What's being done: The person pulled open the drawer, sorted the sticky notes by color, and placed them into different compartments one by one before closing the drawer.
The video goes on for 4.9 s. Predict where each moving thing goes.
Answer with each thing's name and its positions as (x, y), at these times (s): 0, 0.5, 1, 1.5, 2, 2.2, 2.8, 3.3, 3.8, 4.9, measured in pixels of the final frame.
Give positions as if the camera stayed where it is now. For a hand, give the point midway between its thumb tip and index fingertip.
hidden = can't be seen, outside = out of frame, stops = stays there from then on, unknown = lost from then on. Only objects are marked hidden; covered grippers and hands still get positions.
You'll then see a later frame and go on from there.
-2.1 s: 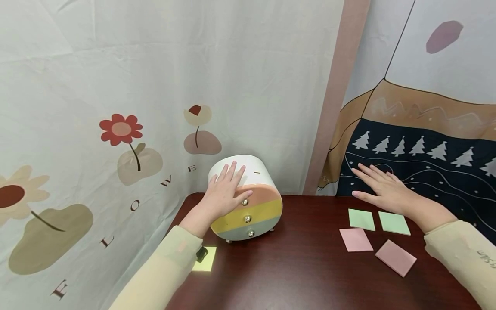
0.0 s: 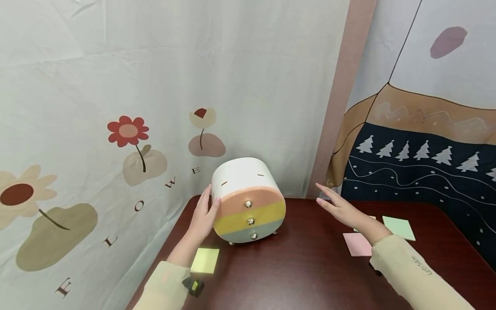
white oval organizer with three pastel drawers: (249, 200) (249, 200) (249, 200) (248, 200) (248, 200) (248, 200) (250, 201) (253, 201) (258, 201) (268, 201)
orange drawer with gold knob: (248, 201) (248, 201) (248, 201) (248, 201) (248, 202) (248, 201) (250, 203) (253, 203) (258, 204) (268, 203)
left hand: (207, 191) (206, 197) (206, 199) stops
right hand: (311, 193) (298, 192) (282, 188) (270, 187) (268, 187) (268, 187) (270, 188) (275, 190) (280, 191) (292, 193)

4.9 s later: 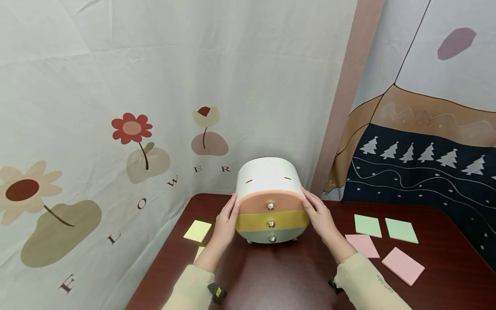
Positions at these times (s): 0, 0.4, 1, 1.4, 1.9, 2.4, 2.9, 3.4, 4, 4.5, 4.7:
white oval organizer with three pastel drawers: (270, 201) (275, 201) (281, 201) (285, 201) (290, 201) (294, 201) (298, 201) stops
orange drawer with gold knob: (270, 203) (275, 203) (281, 204) (285, 204) (290, 205) (294, 205) (297, 204) stops
left hand: (231, 198) (235, 197) (241, 196) (245, 196) (250, 196) unknown
right hand: (295, 193) (300, 193) (306, 195) (311, 196) (317, 196) (322, 197) (326, 197) (328, 197) (329, 196) (326, 186) (320, 182)

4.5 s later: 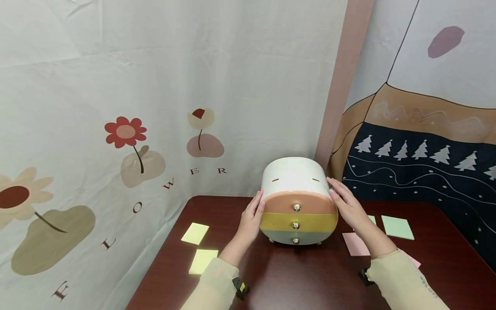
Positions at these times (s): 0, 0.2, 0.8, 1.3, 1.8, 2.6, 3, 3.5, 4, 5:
right hand: (322, 185) (316, 181) (312, 183) unknown

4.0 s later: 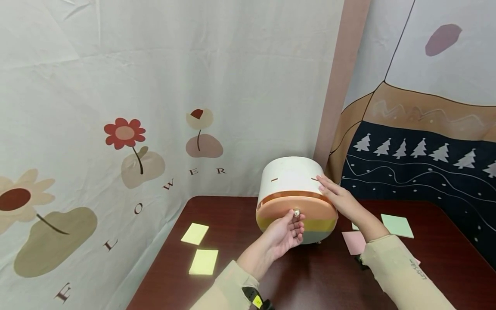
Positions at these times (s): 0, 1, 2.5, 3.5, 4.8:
left hand: (293, 214) (293, 221) (297, 234) (254, 248) (199, 248)

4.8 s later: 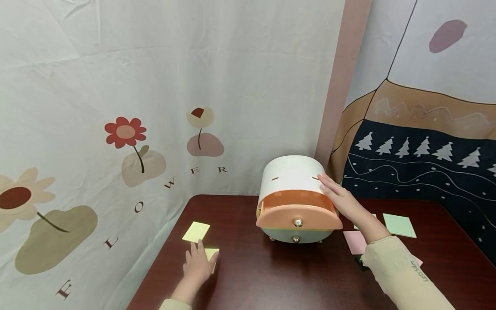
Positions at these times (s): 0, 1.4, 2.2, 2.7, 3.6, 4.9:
yellow sticky note pad: (211, 257) (207, 259) (207, 257) (211, 255) (216, 250) (226, 230)
left hand: (200, 247) (197, 259) (196, 253) (196, 245) (207, 244) (216, 235)

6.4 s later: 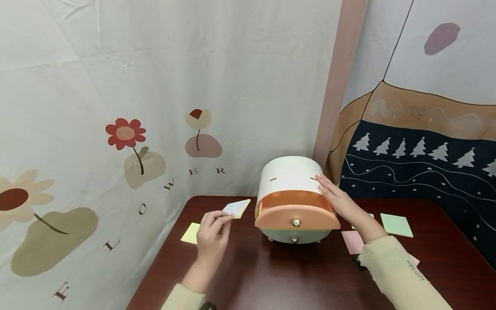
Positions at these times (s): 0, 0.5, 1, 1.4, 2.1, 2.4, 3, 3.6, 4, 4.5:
yellow sticky note pad: (236, 209) (246, 206) (255, 204) (265, 203) (276, 201) (278, 201) stops
left hand: (225, 216) (235, 213) (243, 211) (251, 208) (262, 203) (265, 203) stops

